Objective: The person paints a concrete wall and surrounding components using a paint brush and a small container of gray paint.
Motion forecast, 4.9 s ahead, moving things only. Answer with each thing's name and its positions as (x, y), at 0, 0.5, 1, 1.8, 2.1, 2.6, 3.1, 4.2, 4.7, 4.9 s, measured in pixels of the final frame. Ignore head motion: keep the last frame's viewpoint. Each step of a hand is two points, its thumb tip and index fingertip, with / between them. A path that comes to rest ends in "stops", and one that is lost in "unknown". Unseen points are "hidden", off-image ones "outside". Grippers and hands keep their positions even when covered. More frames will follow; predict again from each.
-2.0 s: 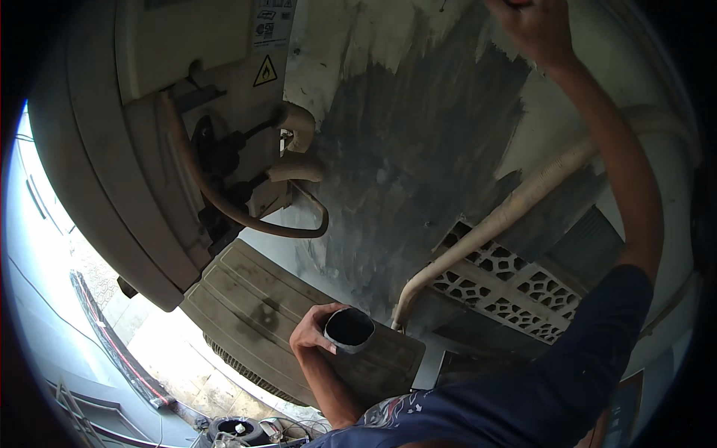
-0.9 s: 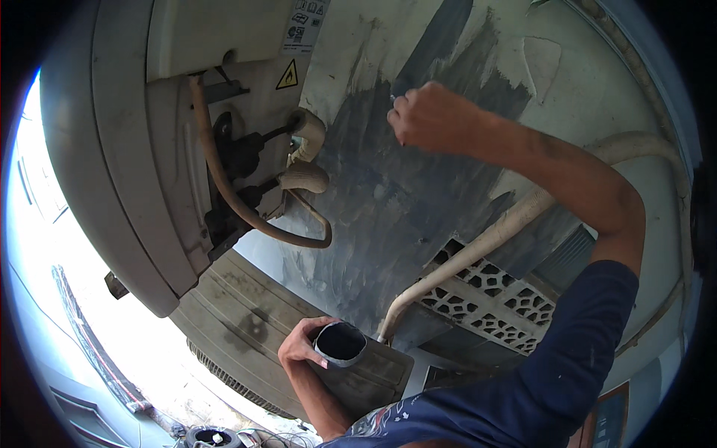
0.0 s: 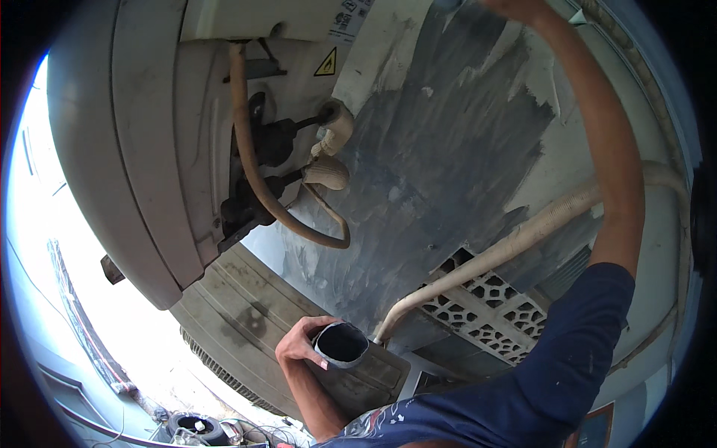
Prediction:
paint brush with orange handle: (450, 3) (407, 82) (378, 127) (358, 151) (372, 43) (353, 80) (360, 88) (453, 12) (527, 7) (477, 83)
right hand: outside (413, 75)/(428, 75) (390, 126)/(403, 120) (364, 148)/(378, 144) (372, 44)/(396, 48) (351, 82)/(360, 76) (365, 103)/(372, 96) (441, 10)/(460, 13) (516, 9)/(544, 26) (474, 89)/(485, 88)

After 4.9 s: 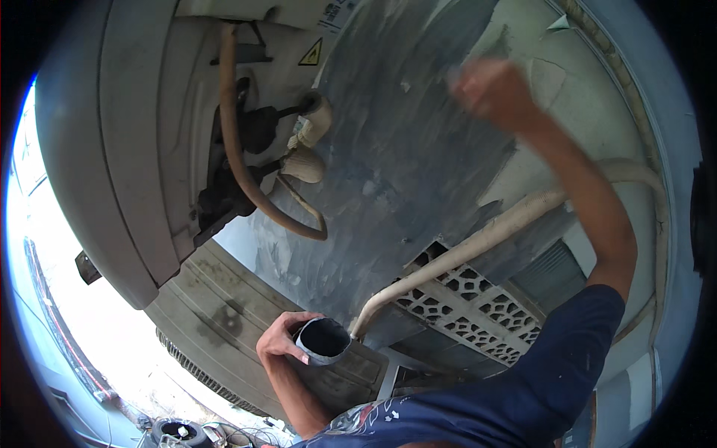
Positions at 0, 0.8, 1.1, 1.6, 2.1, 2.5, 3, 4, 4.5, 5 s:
paint brush with orange handle: (456, 81) (409, 103) (484, 14) (502, 28) (482, 80) (512, 42) outside (485, 39) (431, 53) (433, 41)
right hand: (453, 86)/(464, 85) (410, 97)/(437, 95) (472, 23)/(500, 33) (513, 26)/(532, 36) (488, 82)/(507, 85) (506, 62)/(515, 60) (530, 3)/(551, 13) (488, 42)/(505, 47) (441, 49)/(461, 48) (438, 38)/(461, 37)

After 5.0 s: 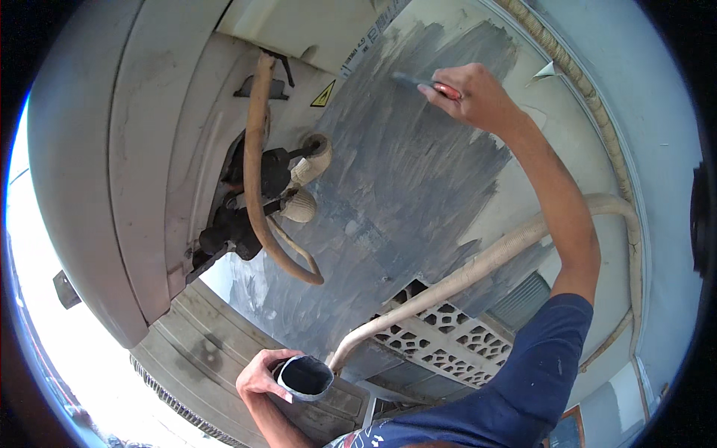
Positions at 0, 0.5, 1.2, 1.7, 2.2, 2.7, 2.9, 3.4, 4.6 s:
paint brush with orange handle: (426, 85) (457, 60) (455, 71) (416, 58) outside (429, 16) (456, 4) outside (498, 9)
right hand: (432, 83)/(453, 83) (458, 62)/(484, 68) (463, 62)/(486, 67) (416, 53)/(436, 49) outside/(466, 1) (417, 15)/(430, 18) (437, 4)/(451, 10) outside/(470, 2) (489, 11)/(511, 19)

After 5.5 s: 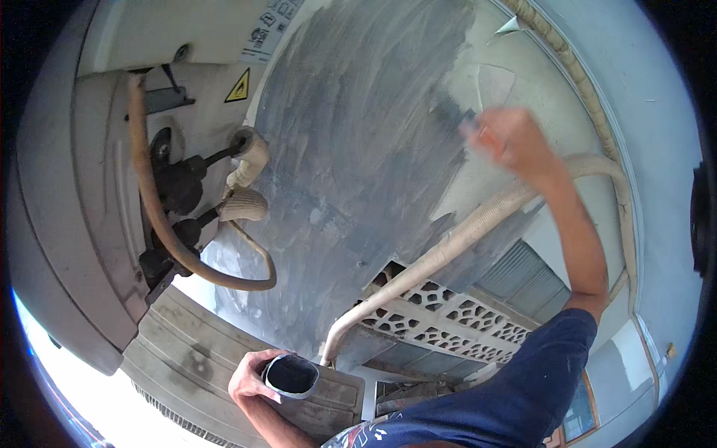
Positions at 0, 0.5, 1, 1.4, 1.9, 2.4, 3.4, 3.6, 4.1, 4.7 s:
paint brush with orange handle: (473, 127) (521, 95) (466, 199) (514, 89) (513, 83) (543, 62) (432, 240) (508, 155) (437, 238) (434, 242)
right hand: (468, 132)/(488, 136) (518, 104)/(536, 113) (474, 203)/(489, 200) (518, 88)/(530, 101) (508, 93)/(525, 96) (513, 48)/(540, 60) (445, 250)/(461, 243) (507, 172)/(517, 175) (446, 250)/(455, 247) (437, 256)/(448, 253)

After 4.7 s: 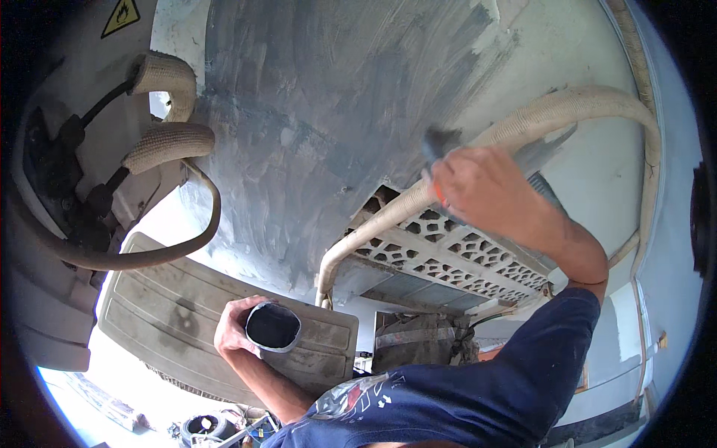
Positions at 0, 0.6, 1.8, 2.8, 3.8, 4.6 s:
small gray paint container: (272, 328) (268, 330) (332, 341) (342, 322) (429, 244) (452, 217)
paint brush with orange handle: (434, 166) (548, 88) (378, 329) (386, 316) (496, 247) hidden
left hand: (257, 358)/(267, 301) (252, 360)/(264, 302) (352, 365)/(306, 327) (367, 335)/(336, 310) (439, 268)/(409, 230) (467, 244)/(430, 206)
right hand: (438, 184)/(451, 181) (541, 103)/(558, 92) (381, 330)/(393, 320) (384, 326)/(388, 313) (503, 248)/(509, 254) (609, 130)/(613, 147)

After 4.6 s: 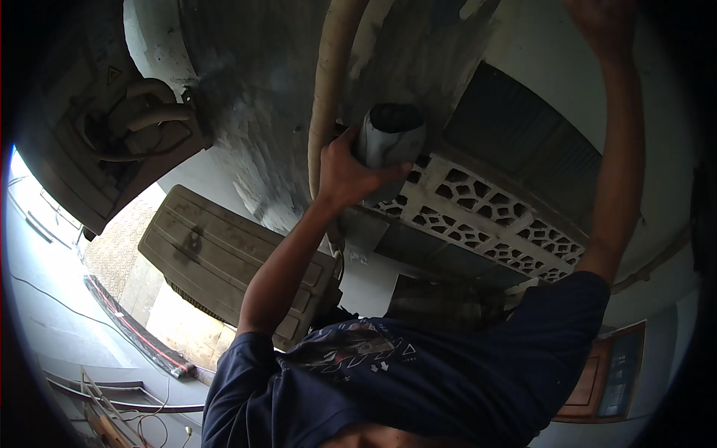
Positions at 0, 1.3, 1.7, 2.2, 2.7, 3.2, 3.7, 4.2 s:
small gray paint container: (391, 140) (341, 223) (344, 230) (347, 235) (348, 238) stops
paint brush with orange handle: hidden (418, 6) (382, 90) (416, 12) outside outside outside outside
left hand: (407, 168)/(371, 133) (353, 245)/(327, 220) (357, 253)/(332, 227) (361, 258)/(338, 232) (360, 262)/(334, 232) stops
right hand: outside (416, 11)/(445, 19) (382, 94)/(413, 94) (407, 12)/(441, 29) outside outside outside (446, 7)/outside

